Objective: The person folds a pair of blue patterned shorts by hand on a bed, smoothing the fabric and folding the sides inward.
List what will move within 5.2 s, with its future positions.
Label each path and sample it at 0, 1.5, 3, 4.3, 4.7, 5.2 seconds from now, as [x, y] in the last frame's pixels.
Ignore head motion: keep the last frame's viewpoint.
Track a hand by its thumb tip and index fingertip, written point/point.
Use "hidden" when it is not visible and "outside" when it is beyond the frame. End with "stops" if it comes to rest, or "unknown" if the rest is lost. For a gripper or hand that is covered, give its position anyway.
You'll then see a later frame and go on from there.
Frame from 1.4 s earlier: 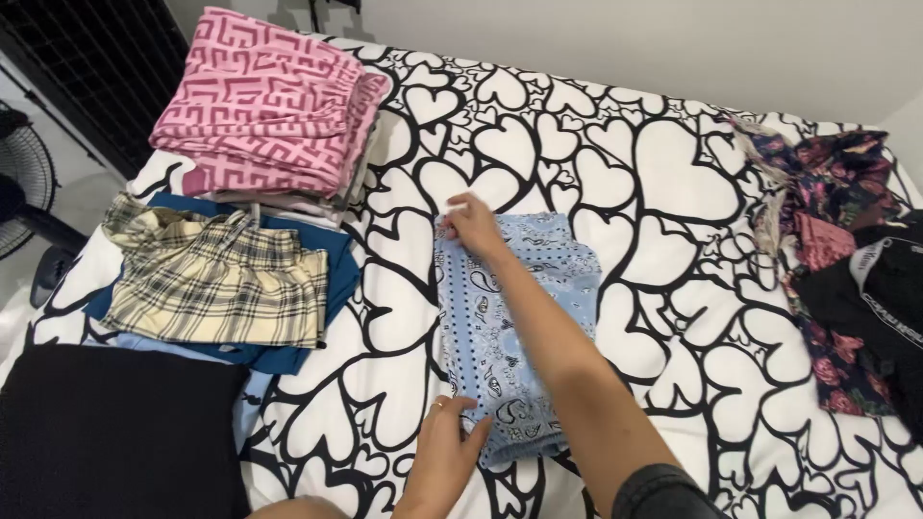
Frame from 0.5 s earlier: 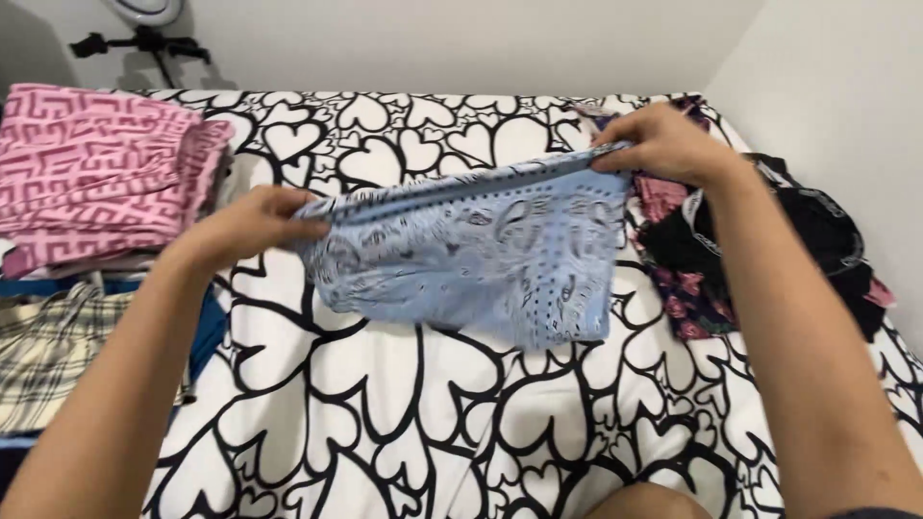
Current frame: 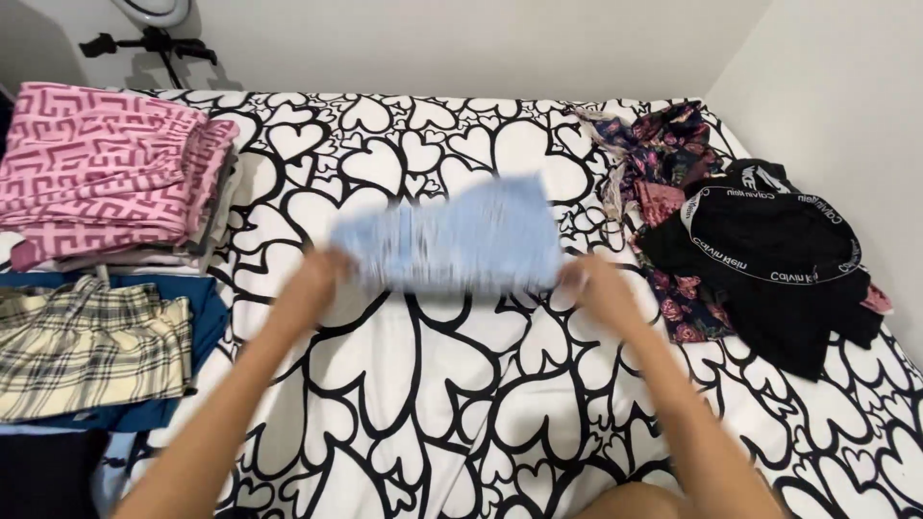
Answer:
blue bandana-print shorts: [450, 242] [449, 350] [440, 340] [449, 351] [452, 349] [443, 350]
left hand: [330, 279]/[352, 268] [418, 406]/[378, 324] [405, 395]/[386, 346] [428, 400]/[400, 343] stops
right hand: [575, 285]/[567, 279] [423, 350]/[438, 305] [443, 376]/[469, 324] [502, 333]/[530, 301] [471, 346]/[484, 308] [492, 335]/[514, 302]

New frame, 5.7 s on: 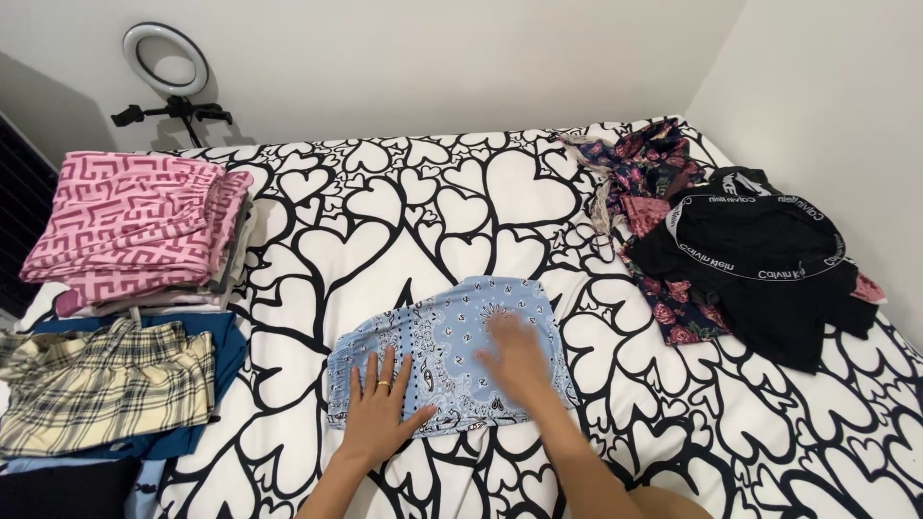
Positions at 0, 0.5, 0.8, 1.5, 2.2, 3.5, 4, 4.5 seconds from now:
left hand: [432, 408]/[403, 356] [432, 410]/[404, 356] [431, 411]/[403, 356] [432, 413]/[398, 356] [431, 414]/[398, 358] [415, 352]/[399, 319] [386, 407]/[365, 364] [400, 413]/[361, 364]
right hand: [477, 354]/[492, 320] [430, 384]/[442, 340] [497, 343]/[513, 315] [504, 339]/[527, 306] [512, 333]/[534, 304] [466, 360]/[472, 324] [424, 387]/[432, 343] [508, 340]/[528, 305]

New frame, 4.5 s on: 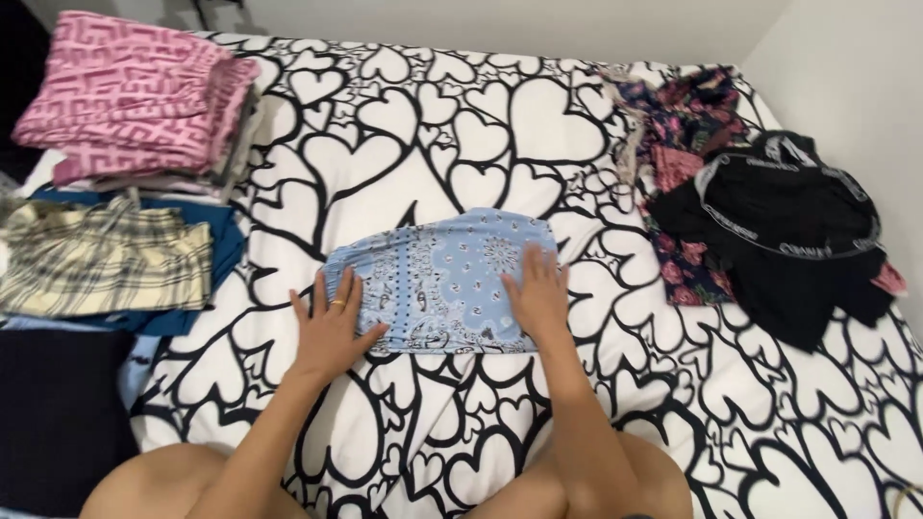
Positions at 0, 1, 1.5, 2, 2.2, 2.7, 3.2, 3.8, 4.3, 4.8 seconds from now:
blue bandana-print shorts: [443, 285] [439, 285] [436, 280] [443, 286] [439, 281] [440, 284] [439, 284] [446, 279] [466, 164] [449, 271]
left hand: [387, 326]/[355, 275] [403, 293]/[374, 251] [441, 258]/[439, 225] [393, 275]/[366, 235] [398, 280]/[369, 240] [420, 295]/[397, 255] [376, 286]/[361, 261] [366, 238]/[358, 231] [367, 174]/[360, 162] [347, 308]/[352, 300]
right hand: [503, 275]/[530, 245] [496, 281]/[534, 252] [441, 277]/[450, 236] [505, 252]/[529, 221] [500, 268]/[533, 232] [454, 302]/[471, 262] [512, 277]/[528, 263] [521, 228]/[526, 213] [566, 206]/[568, 191] [561, 329]/[552, 321]

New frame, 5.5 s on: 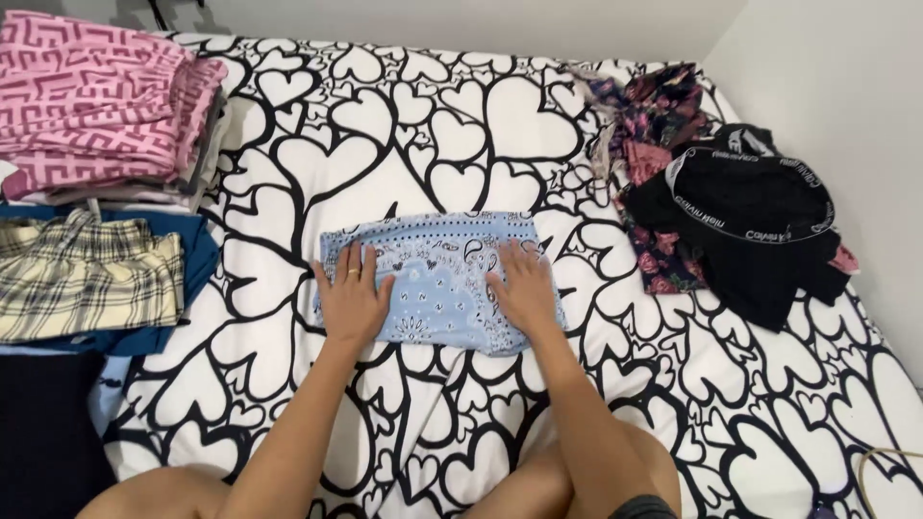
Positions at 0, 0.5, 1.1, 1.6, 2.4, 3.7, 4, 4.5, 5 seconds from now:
left hand: [389, 277]/[367, 248] [411, 289]/[421, 262] [417, 291]/[396, 247] [426, 289]/[403, 246] [411, 273]/[407, 239] [424, 300]/[411, 257] [425, 300]/[412, 258] [424, 299]/[410, 256] [428, 286]/[404, 248]
right hand: [485, 276]/[499, 246] [442, 291]/[442, 268] [526, 221]/[544, 220] [483, 228]/[486, 220] [416, 265]/[415, 233] [527, 295]/[537, 272] [551, 285]/[575, 255] [558, 321]/[565, 276] [467, 285]/[486, 253]

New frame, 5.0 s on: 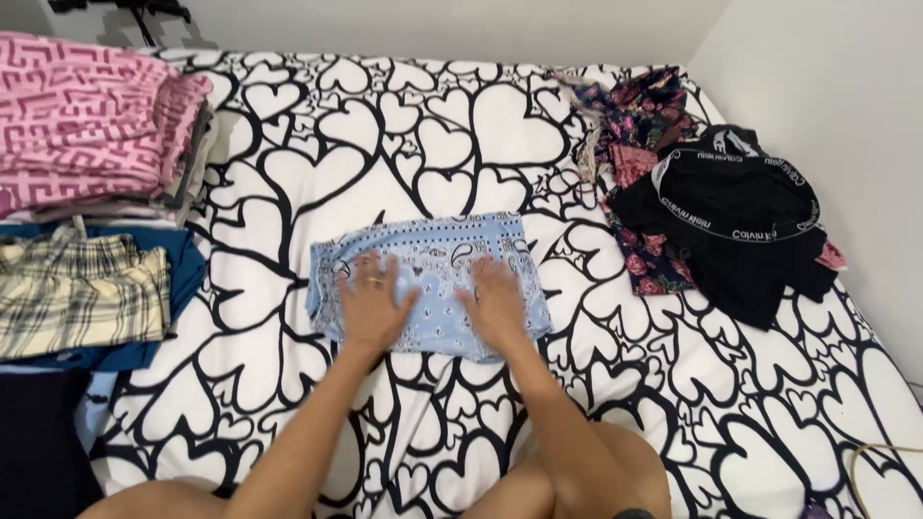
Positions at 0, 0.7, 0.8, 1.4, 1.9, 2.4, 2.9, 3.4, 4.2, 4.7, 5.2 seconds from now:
left hand: [418, 295]/[393, 258] [412, 279]/[389, 243] [396, 272]/[368, 237] [411, 272]/[380, 232] [398, 274]/[386, 239] [391, 278]/[354, 245] [392, 275]/[354, 242] [383, 278]/[354, 241] [388, 275]/[363, 241] [377, 270]/[342, 240] [381, 273]/[368, 240]
right hand: [457, 293]/[475, 260] [468, 281]/[486, 250] [481, 274]/[507, 244] [446, 257]/[459, 224] [400, 277]/[407, 241] [444, 266]/[468, 230] [505, 285]/[535, 252] [384, 277]/[384, 246] [395, 261]/[399, 231] [492, 244]/[514, 218] [385, 268]/[385, 236]

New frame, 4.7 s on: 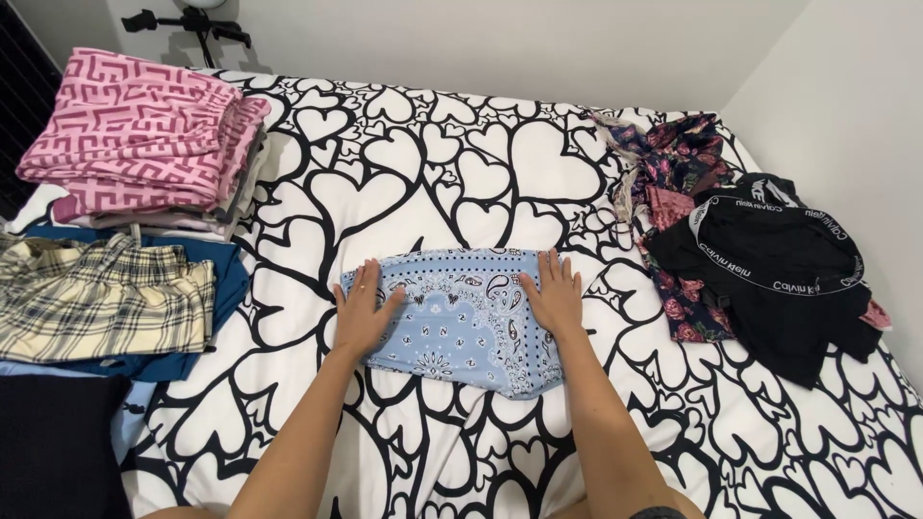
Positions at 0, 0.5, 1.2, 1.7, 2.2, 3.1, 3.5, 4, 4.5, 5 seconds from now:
left hand: [406, 293]/[373, 260] [410, 297]/[400, 263] [419, 305]/[399, 266] [421, 305]/[400, 267] [422, 304]/[395, 266] [455, 298]/[430, 259] [454, 287]/[409, 253] [438, 289]/[401, 253] [432, 321]/[401, 284] [431, 322]/[401, 284]
right hand: [522, 276]/[544, 250] [413, 292]/[416, 260] [427, 326]/[446, 282] [478, 332]/[510, 288] [507, 316]/[530, 283] [481, 321]/[492, 288] [481, 322]/[492, 287] [481, 321]/[492, 287] [455, 327]/[466, 288] [513, 314]/[539, 282]

